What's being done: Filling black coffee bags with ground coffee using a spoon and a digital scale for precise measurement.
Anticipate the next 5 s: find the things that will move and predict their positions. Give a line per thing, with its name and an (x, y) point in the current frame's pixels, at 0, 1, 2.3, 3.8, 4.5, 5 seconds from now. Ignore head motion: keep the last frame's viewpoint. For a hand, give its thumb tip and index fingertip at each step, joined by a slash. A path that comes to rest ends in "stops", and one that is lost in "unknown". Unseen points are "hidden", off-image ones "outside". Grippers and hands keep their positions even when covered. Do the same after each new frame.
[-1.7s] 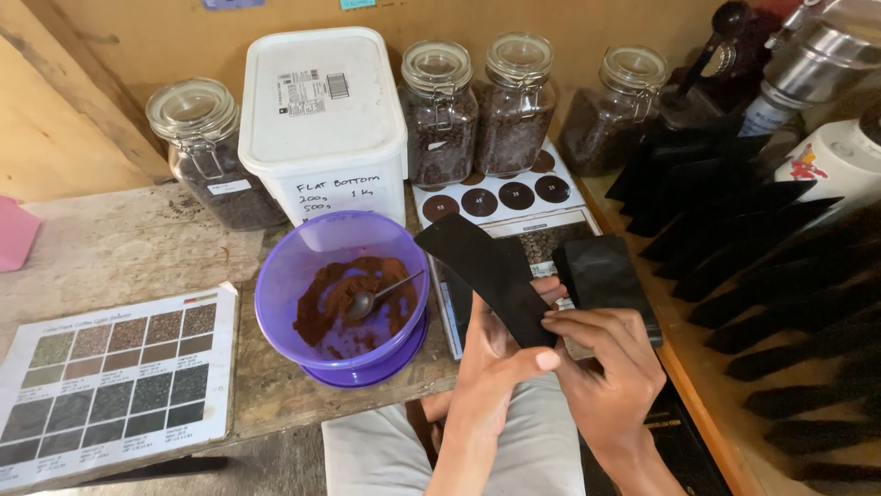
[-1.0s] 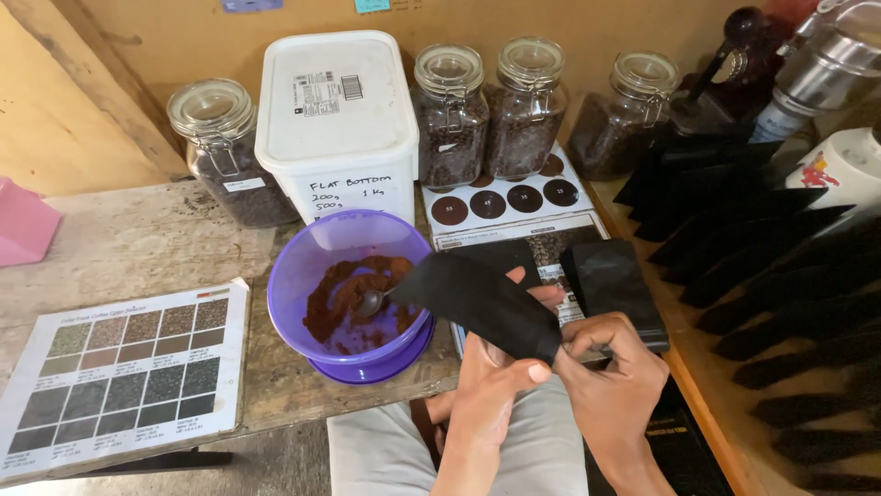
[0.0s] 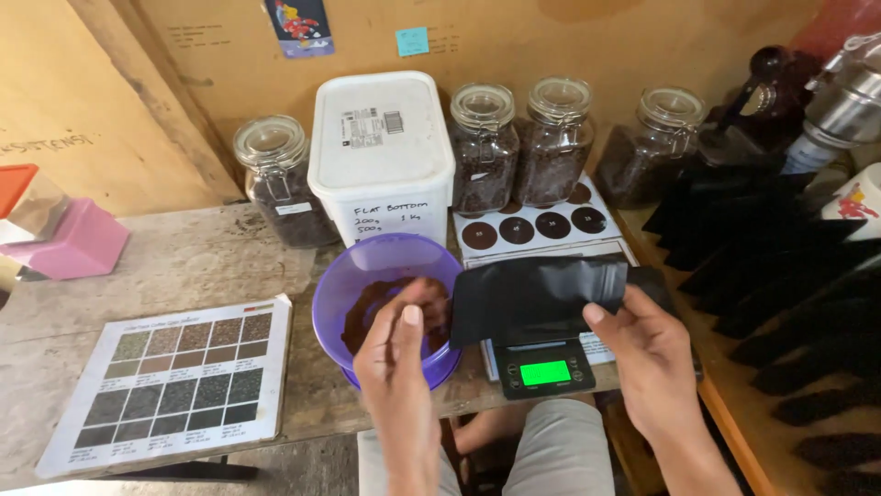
black coffee pouch: (534, 299) (506, 315) (430, 286) (381, 281) (346, 271) (264, 279)
left hand: (414, 310)/(423, 287) (422, 338)/(434, 323) (349, 323)/(357, 314) (305, 317)/(309, 321) (333, 302)/(287, 276) (347, 277)/(269, 254)
right hand: (592, 312)/(581, 285) (560, 312)/(555, 299) (498, 281)/(482, 271) (449, 272)/(425, 262) (422, 321)/(397, 284) (424, 307)/(406, 287)

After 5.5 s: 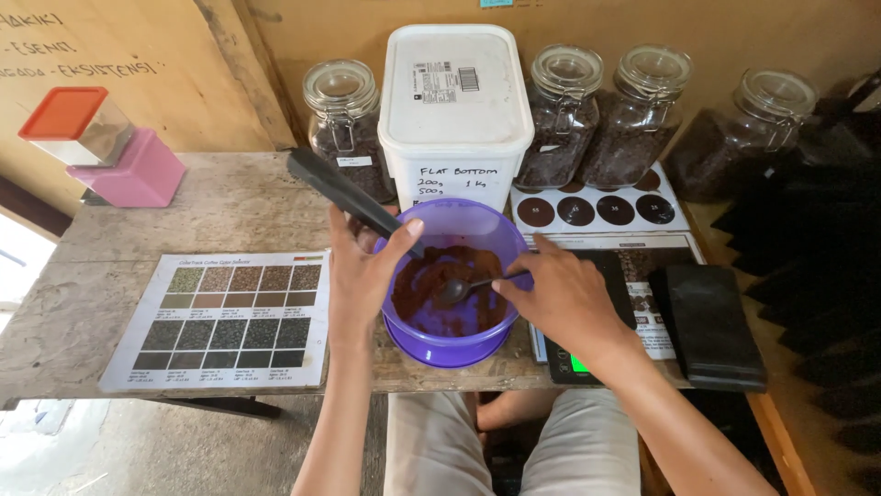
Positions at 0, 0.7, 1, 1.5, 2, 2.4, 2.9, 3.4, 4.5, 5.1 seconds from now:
black coffee pouch: (352, 201) (338, 260) (339, 283) (334, 296) (343, 323) (344, 327) (348, 330) (342, 322) (338, 328) (336, 294)
metal spoon: (476, 284) (480, 261) (489, 232) (468, 316) (505, 241) (510, 240) (506, 237) (506, 270) (508, 256) (512, 248)
left hand: (429, 227)/(365, 193) (437, 278)/(376, 223) (447, 302)/(366, 234) (440, 304)/(321, 243) (433, 315)/(342, 251) (437, 317)/(356, 254) (446, 323)/(373, 260) (444, 326)/(379, 263) (439, 322)/(378, 264) (431, 306)/(352, 243)
right hand: (500, 284)/(509, 279) (522, 270)/(526, 264) (509, 240)/(513, 244) (485, 317)/(486, 320) (516, 260)/(518, 259) (521, 253)/(527, 252) (522, 250)/(522, 254) (525, 288)/(531, 292) (517, 261)/(523, 263) (537, 247)/(545, 259)

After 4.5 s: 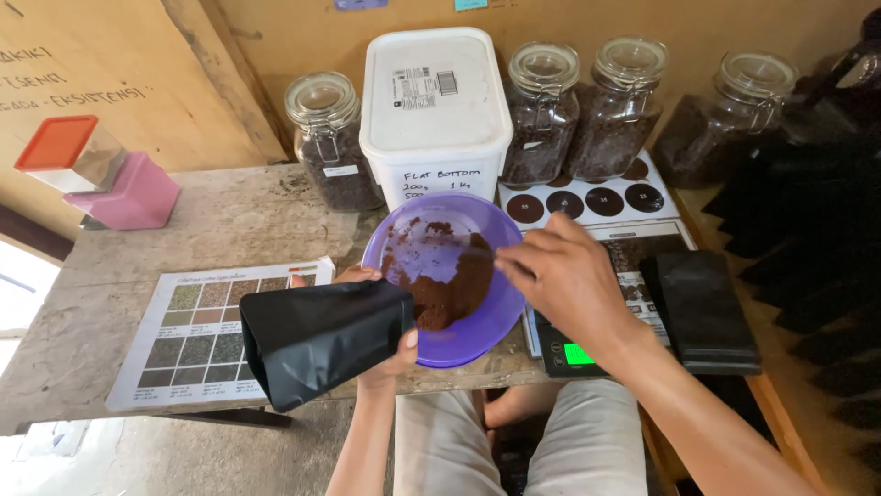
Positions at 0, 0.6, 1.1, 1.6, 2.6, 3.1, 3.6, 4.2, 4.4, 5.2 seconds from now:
black coffee pouch: (324, 338) (318, 305) (324, 308) (319, 318) (311, 301) (302, 288) (298, 271) (349, 262) (355, 266) (308, 264)
metal spoon: (489, 256) (493, 247) (498, 249) (480, 292) (449, 311) (440, 308) (462, 280) (455, 253) (437, 260) (484, 249)
left hand: (423, 326)/(360, 272) (412, 310)/(331, 255) (419, 309)/(320, 252) (412, 315)/(327, 263) (393, 295)/(340, 263) (357, 267)/(290, 263) (346, 250)/(321, 247) (381, 245)/(362, 243) (381, 249)/(362, 241) (325, 248)/(335, 258)
right hand: (499, 260)/(504, 262) (518, 245)/(527, 256) (519, 244)/(529, 250) (501, 293)/(509, 301) (471, 317)/(475, 322) (471, 303)/(471, 307) (498, 273)/(492, 276) (487, 256)/(482, 257) (448, 262)/(438, 255) (500, 245)/(508, 250)

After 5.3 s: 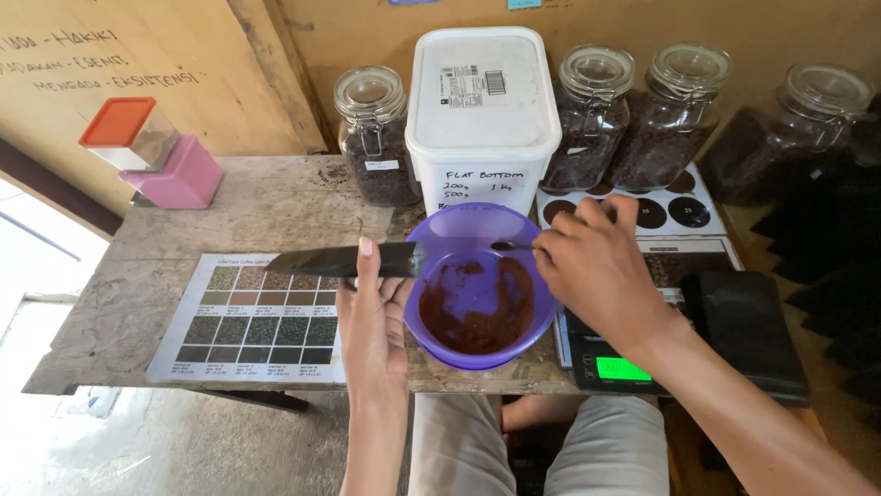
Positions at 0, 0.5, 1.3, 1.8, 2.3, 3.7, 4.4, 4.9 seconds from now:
black coffee pouch: (347, 260) (338, 283) (344, 289) (347, 302) (347, 308) (341, 292) (355, 264) (393, 267)
metal spoon: (520, 247) (488, 317) (520, 260) (534, 282) (540, 323) (481, 300) (513, 265) (481, 266)
purple plastic bowl: (479, 282) (482, 295) (493, 299) (489, 301) (492, 303) (477, 285) stops
left hand: (364, 250)/(370, 258) (366, 271)/(359, 269) (382, 280)/(376, 261) (385, 293)/(371, 265) (381, 303)/(355, 272) (362, 271)/(353, 270) (392, 240)/(374, 237) (418, 256)/(409, 241)
right hand: (538, 247)/(547, 254) (509, 303)/(503, 312) (542, 269)/(539, 279) (576, 286)/(576, 309) (577, 309)/(593, 343) (515, 304)/(513, 304) (554, 273)/(551, 272) (499, 268)/(493, 264)

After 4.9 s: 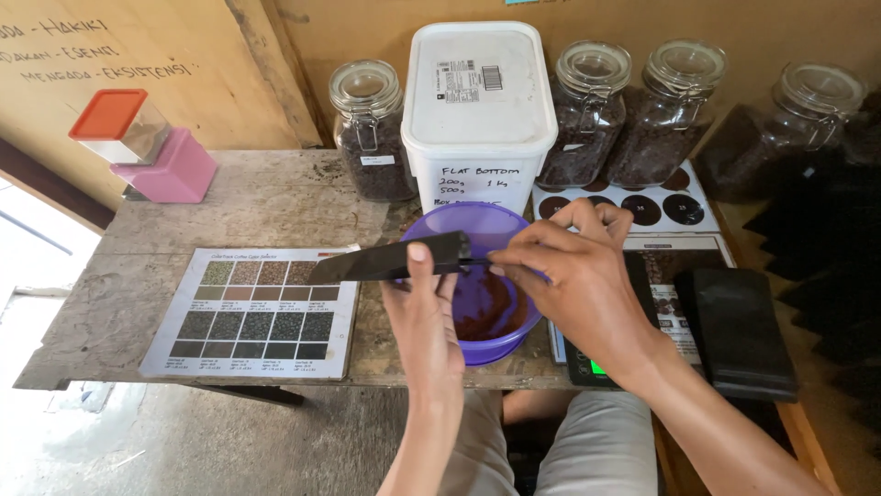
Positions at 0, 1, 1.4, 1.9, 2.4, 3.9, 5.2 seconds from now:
black coffee pouch: (390, 262) (337, 281) (337, 289) (338, 293) (341, 302) (346, 296) (360, 278)
metal spoon: (478, 262) (482, 308) (488, 326) (532, 314) (497, 291) (483, 293) (530, 277)
purple plastic bowl: (471, 280) (475, 289) (475, 297) (476, 298) (480, 307) (479, 299) (497, 299)
left hand: (415, 251)/(406, 236) (368, 268)/(360, 249) (370, 283)/(349, 259) (371, 284)/(343, 265) (380, 293)/(345, 275) (371, 281)/(354, 266) (397, 259)/(378, 250)
right hand: (496, 263)/(490, 260) (510, 297)/(510, 310) (507, 307)/(521, 321) (567, 302)/(580, 330) (531, 264)/(532, 283) (536, 302)/(529, 314) (577, 276)/(566, 272)

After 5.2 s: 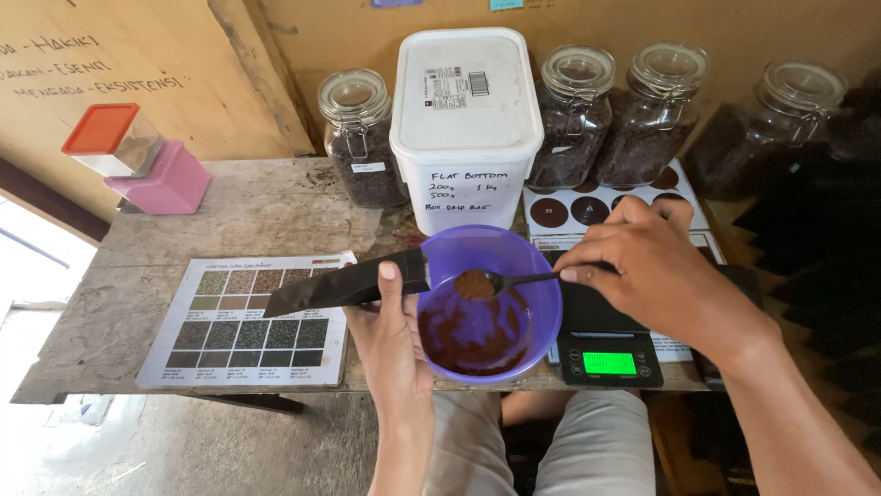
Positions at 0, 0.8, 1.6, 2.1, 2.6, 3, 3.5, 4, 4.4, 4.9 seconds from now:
black coffee pouch: (348, 285) (390, 283) (480, 294) (453, 289) (422, 282) (400, 280) (419, 286) (442, 283) (373, 263) (433, 274)
metal spoon: (516, 280) (494, 255) (522, 293) (534, 310) (530, 320) (525, 331) (510, 318) (510, 318) (510, 318) hidden
left hand: (384, 266)/(366, 257) (393, 286)/(411, 255) (401, 287)/(520, 275) (399, 270)/(487, 274) (357, 271)/(467, 271) (331, 269)/(445, 267) (367, 271)/(458, 270) (383, 265)/(459, 247) (319, 248)/(405, 251) (354, 259)/(478, 268)
right hand: (561, 278)/(552, 274) (530, 258)/(520, 245) (552, 309)/(550, 301) (546, 302)/(547, 298) (543, 316)/(544, 295) (528, 359)/(530, 328) (519, 333)/(519, 288) (501, 307)/(503, 272) (507, 298)/(516, 287) (479, 283)/(478, 274)

